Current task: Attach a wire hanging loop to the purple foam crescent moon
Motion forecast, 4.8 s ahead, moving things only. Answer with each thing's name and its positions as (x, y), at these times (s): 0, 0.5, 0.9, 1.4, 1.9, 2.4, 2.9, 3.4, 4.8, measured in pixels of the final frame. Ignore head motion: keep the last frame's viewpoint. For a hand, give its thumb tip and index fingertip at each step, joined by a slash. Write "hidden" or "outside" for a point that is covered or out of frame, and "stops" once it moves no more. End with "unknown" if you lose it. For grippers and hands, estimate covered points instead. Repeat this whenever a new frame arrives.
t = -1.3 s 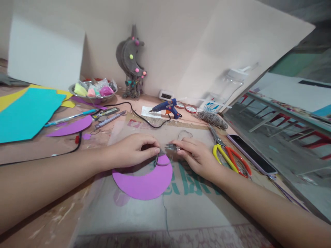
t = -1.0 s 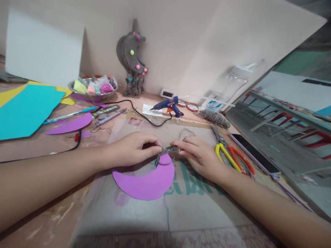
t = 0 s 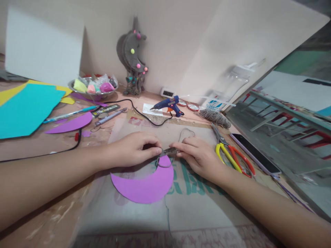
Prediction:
small metal thread snips: (173, 152) (173, 151) (173, 150) (173, 151) (174, 149) (173, 151) (174, 150) (174, 150) (178, 145)
right hand: (179, 152)/(171, 146) (179, 152)/(171, 146) (179, 152)/(170, 145) (178, 153)/(170, 146) (179, 151)/(171, 145) (178, 152)/(170, 146) (180, 152)/(172, 145) (179, 152)/(171, 145) (183, 149)/(174, 139)

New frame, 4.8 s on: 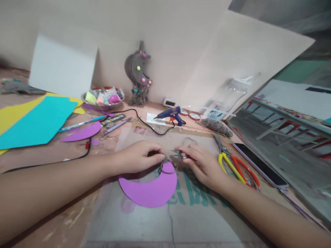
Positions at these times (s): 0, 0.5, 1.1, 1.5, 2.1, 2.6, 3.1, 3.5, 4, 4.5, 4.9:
purple foam crescent moon: (157, 194) (158, 193) (160, 179) (162, 176) (162, 179) (161, 179) stops
small metal thread snips: (181, 155) (141, 127) (101, 141) stops
blue hot glue gun: (172, 114) (172, 114) (172, 114) (172, 113) (199, 110) (200, 152) (197, 156) (195, 158) (196, 160) (197, 156) (199, 157)
thin grey string: (169, 172) (169, 172) (168, 156) (169, 153) (169, 154) (166, 154) stops
left hand: (164, 158)/(163, 162) (163, 158)/(164, 162) (161, 144)/(161, 151) (161, 142)/(159, 148) (161, 143)/(158, 151) stops
right hand: (185, 159)/(177, 149) (144, 130)/(131, 123) (178, 124)/(182, 128) (173, 122)/(176, 117) (190, 116)/(191, 123) (190, 159)/(189, 161) (187, 162)/(188, 163) (185, 164)/(189, 165) (185, 165)/(189, 166) (186, 161)/(189, 161) (187, 163)/(192, 165)

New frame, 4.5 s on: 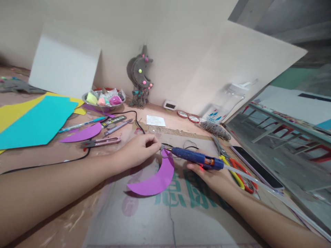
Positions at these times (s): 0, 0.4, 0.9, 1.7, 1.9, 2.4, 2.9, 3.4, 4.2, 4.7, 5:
blue hot glue gun: (198, 158) (200, 159) (199, 157) (205, 157) (206, 156) (198, 158) (199, 157) (199, 158) (196, 160) stops
right hand: (187, 163)/(190, 163) (188, 165)/(192, 167) (189, 160)/(189, 162) (194, 159)/(193, 162) (194, 160)/(195, 164) (189, 162)/(190, 165) (189, 162)/(188, 164) (189, 162)/(190, 165) (186, 164)/(191, 167) stops

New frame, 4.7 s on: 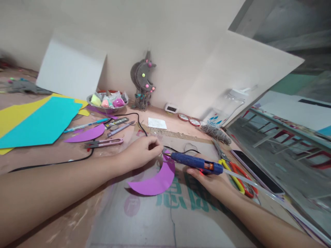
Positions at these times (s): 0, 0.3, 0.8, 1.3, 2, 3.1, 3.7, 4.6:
blue hot glue gun: (197, 163) (197, 163) (198, 162) (199, 160) (218, 141) (171, 118) stops
thin grey string: (168, 161) (167, 161) (167, 161) (167, 160) (169, 165) (170, 164) (174, 162) (177, 149)
right hand: (187, 167)/(192, 170) (186, 168)/(191, 169) (188, 166)/(191, 168) (189, 163)/(188, 163) (221, 143)/(211, 154) (175, 125)/(177, 126) (178, 165)/(180, 171) (184, 151)/(178, 141)

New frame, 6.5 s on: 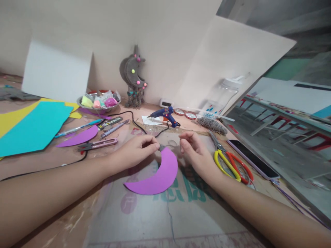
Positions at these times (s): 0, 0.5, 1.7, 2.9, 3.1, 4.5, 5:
purple foam crescent moon: (161, 180) (163, 183) (162, 181) (157, 192) (158, 191) (157, 196) (157, 195)
small metal thread snips: (98, 145) (98, 145) (98, 145) hidden hidden (173, 159) (173, 159)
left hand: (159, 146)/(157, 153) (162, 148)/(162, 150) (161, 148)/(159, 153) (158, 155)/(161, 147) (160, 154)/(160, 158) (162, 158)/(159, 164) (162, 158)/(159, 164)
right hand: (180, 140)/(178, 139) (171, 152)/(176, 164) (171, 153)/(175, 164) unknown

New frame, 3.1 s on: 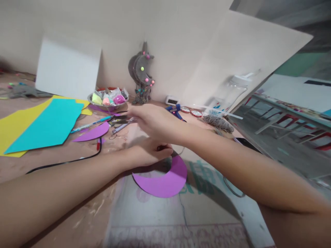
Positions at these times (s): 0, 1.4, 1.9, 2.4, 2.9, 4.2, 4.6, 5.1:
left hand: (171, 150)/(170, 154) (172, 154)/(170, 160) stops

